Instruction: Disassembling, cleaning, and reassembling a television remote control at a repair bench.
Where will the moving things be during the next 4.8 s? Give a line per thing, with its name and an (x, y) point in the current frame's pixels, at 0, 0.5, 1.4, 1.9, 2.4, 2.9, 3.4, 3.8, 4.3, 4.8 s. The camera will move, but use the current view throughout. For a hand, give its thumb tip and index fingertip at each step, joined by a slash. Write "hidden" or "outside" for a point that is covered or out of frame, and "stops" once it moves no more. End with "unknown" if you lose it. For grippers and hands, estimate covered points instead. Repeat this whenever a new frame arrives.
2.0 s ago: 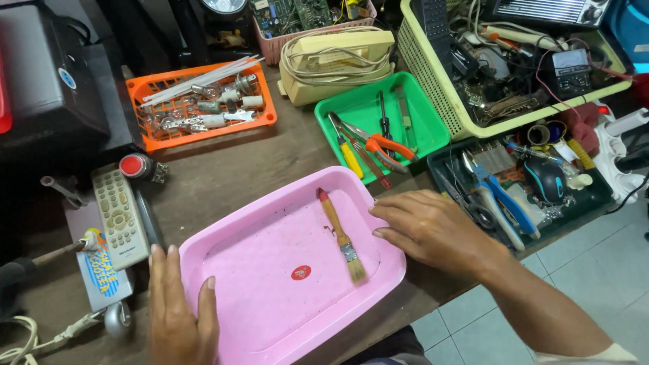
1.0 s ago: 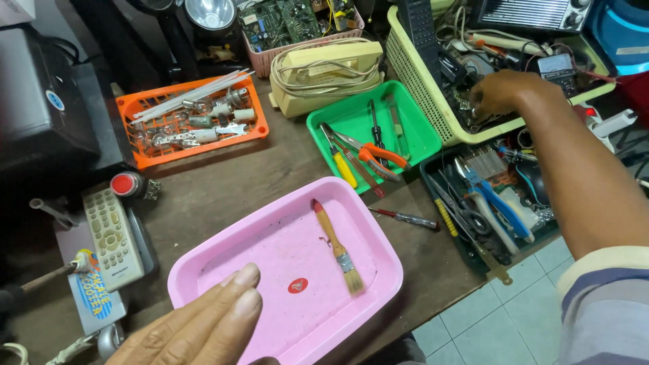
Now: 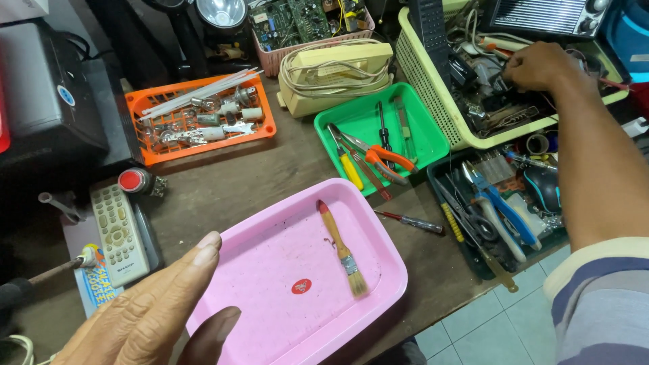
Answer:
black TV remote control: (459, 70) (459, 70) (465, 72) (471, 81) (475, 70) (485, 64) (473, 51) (506, 31) (539, 20) (435, 24)
left hand: (228, 300)/(206, 244) (229, 284)/(215, 232) (235, 265)/(217, 223) (240, 268)/(222, 222) (246, 268)/(228, 220) (246, 269)/(229, 220) (245, 265)/(229, 216) (246, 265)/(232, 219) (251, 265)/(238, 217) (282, 218)/(280, 188)
right hand: (509, 74)/(505, 78) (509, 88)/(494, 71) (465, 81)/(475, 59) (479, 103)/(494, 83) (478, 80)/(487, 83) (498, 66)/(499, 73) (474, 77)/(488, 47) (492, 52)/(512, 42) (512, 30)/(541, 13) (425, 60)/(451, 21)

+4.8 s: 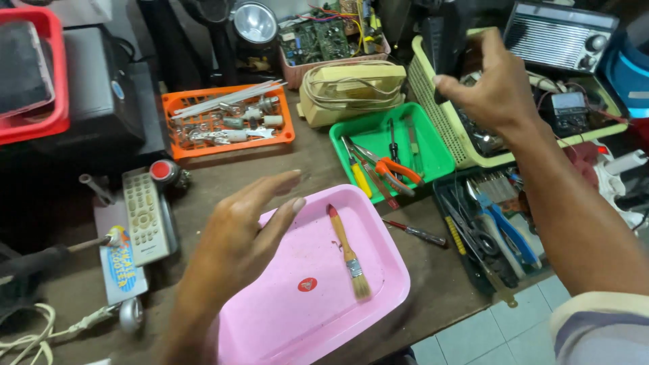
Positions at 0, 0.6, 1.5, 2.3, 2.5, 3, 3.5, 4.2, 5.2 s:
black TV remote control: (445, 49) (266, 198) (255, 238) (256, 240) (255, 240) (257, 244) (254, 246) (286, 264) (313, 237)
left hand: (300, 205)/(300, 181) (247, 199)/(271, 180) (233, 233)/(262, 216) (233, 233)/(262, 219) (232, 233)/(263, 220) (237, 235)/(262, 218) (245, 238)/(257, 212) (297, 275)/(290, 245) (311, 286)/(292, 235)
right hand: (436, 80)/(460, 47) (286, 229)/(287, 188) (345, 198)/(353, 201) (345, 201)/(371, 219) (346, 198)/(366, 215) (337, 205)/(338, 196) (329, 210)/(332, 207) (312, 267)/(309, 231) (351, 213)/(331, 188)

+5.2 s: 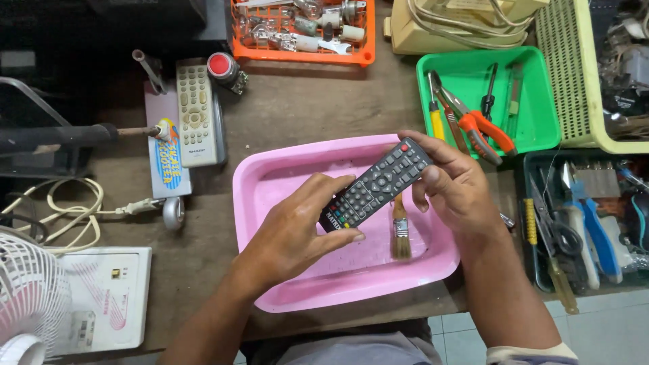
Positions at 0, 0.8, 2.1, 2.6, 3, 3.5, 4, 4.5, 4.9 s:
black TV remote control: (375, 187) (377, 170) (369, 162) (373, 172) (375, 183) (362, 215) (324, 184) (316, 188) (320, 191)
small red tester screwdriver: (506, 220) (506, 220) (506, 220) (506, 220) (506, 220) (506, 220) (483, 203) (467, 191) (485, 202)
left hand: (362, 239)/(353, 179) (350, 214)/(331, 147) (343, 200)/(327, 150) (348, 210)/(349, 171) (350, 219)/(358, 191) (360, 228)/(364, 189) (314, 191)/(333, 158) (307, 182)/(331, 164) (332, 195)/(309, 131)
right hand: (429, 171)/(406, 135) (430, 158)/(419, 120) (433, 143)/(421, 133) (429, 149)/(421, 136) (423, 154)/(416, 134) (397, 181)/(388, 157) (460, 186)/(456, 184) (476, 198)/(475, 191) (487, 208)/(489, 201)

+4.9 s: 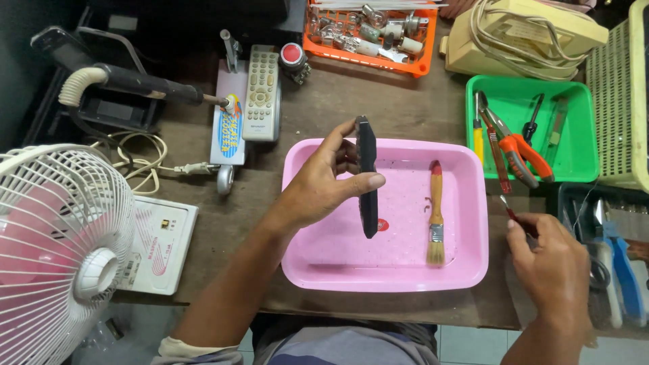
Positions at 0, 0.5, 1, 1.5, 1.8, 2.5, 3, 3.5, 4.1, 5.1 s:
black TV remote control: (367, 176) (363, 186) (369, 172) (367, 166) (366, 167) (374, 169) (378, 172) (378, 175) (375, 172) (380, 177)
small red tester screwdriver: (517, 218) (441, 189) (393, 188) (390, 188) (392, 191) (408, 197) (410, 200) (419, 219) (420, 212) (423, 193)
left hand: (381, 180)/(364, 122) (382, 173)/(371, 147) (384, 182)/(370, 135) (383, 182)/(370, 133) (379, 186)/(371, 136) (378, 183)/(380, 142) (380, 184)/(385, 147) (379, 187)/(389, 153) (387, 178)/(399, 154) (399, 191)/(383, 140)
right hand: (517, 226)/(519, 221) (439, 200)/(430, 165) (399, 191)/(389, 164) (397, 196)/(389, 166) (397, 198)/(390, 169) (404, 200)/(392, 176) (408, 204)/(392, 179) (410, 206)/(393, 186) (410, 195)/(402, 182) (411, 196)/(398, 170)

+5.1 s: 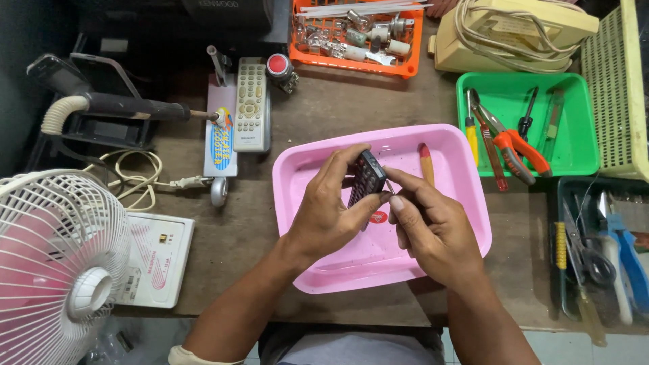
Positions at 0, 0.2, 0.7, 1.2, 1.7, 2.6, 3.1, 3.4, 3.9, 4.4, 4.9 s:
black TV remote control: (367, 182) (367, 184) (363, 182) (363, 183) (366, 181) (374, 185) (373, 188) (370, 189) (363, 188) (352, 186) (364, 203)
small red tester screwdriver: (400, 200) (399, 201) (400, 207) (398, 210) (405, 209) (414, 210) (417, 207) (414, 207) (411, 207) (410, 207) (407, 216)
left hand: (387, 195)/(368, 145) (387, 196)/(368, 146) (385, 197)/(366, 146) (375, 193)/(365, 151) (374, 191)/(368, 154) (380, 199)/(379, 157) (384, 199)/(390, 169) (384, 200)/(393, 171) (383, 197)/(393, 174) (373, 194)/(395, 174) (374, 219)/(372, 172)
right hand: (398, 199)/(385, 174) (398, 199)/(385, 174) (402, 203)/(387, 175) (400, 204)/(385, 174) (401, 205)/(386, 178) (405, 207)/(389, 183) (414, 207)/(393, 183) (409, 207)/(391, 183) (407, 204)/(389, 182) (402, 200)/(388, 187) (398, 213)/(387, 197)

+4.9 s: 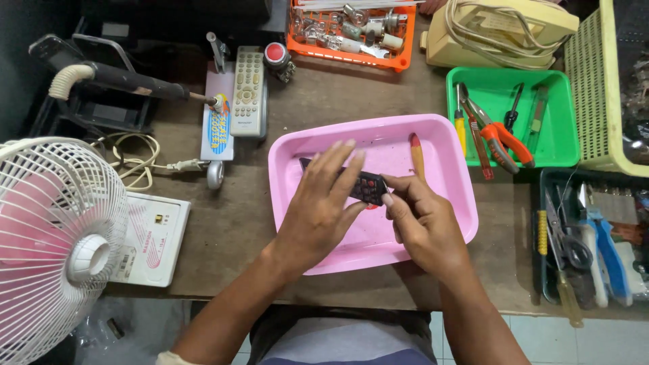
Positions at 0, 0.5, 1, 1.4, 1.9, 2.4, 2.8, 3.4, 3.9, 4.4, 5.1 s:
black TV remote control: (355, 184) (333, 203) (328, 192) (329, 195) (325, 191) (323, 185) (321, 187) (321, 188) (325, 188) (338, 187) (336, 189)
small red tester screwdriver: (396, 197) (383, 246) (380, 246) (377, 244) (378, 240) (378, 239) (377, 239) (377, 239) (380, 239) stops
left hand: (365, 201)/(363, 152) (333, 199)/(352, 204) (345, 198)/(343, 196) (340, 196)/(349, 195) (341, 196)/(337, 195) (349, 210)/(337, 191) (349, 212)/(334, 191) (352, 219)/(330, 188) (356, 221)/(333, 186) (368, 234)/(343, 180) (365, 232)/(334, 172)
right hand: (387, 194)/(377, 179) (375, 247)/(372, 224) (373, 250)/(368, 223) (370, 245)/(367, 222) (373, 242)/(367, 220) (371, 244)/(365, 218) (370, 245)/(363, 215) (368, 240)/(356, 217) (369, 242)/(362, 227) (374, 245)/(368, 235) (374, 232)/(360, 215)

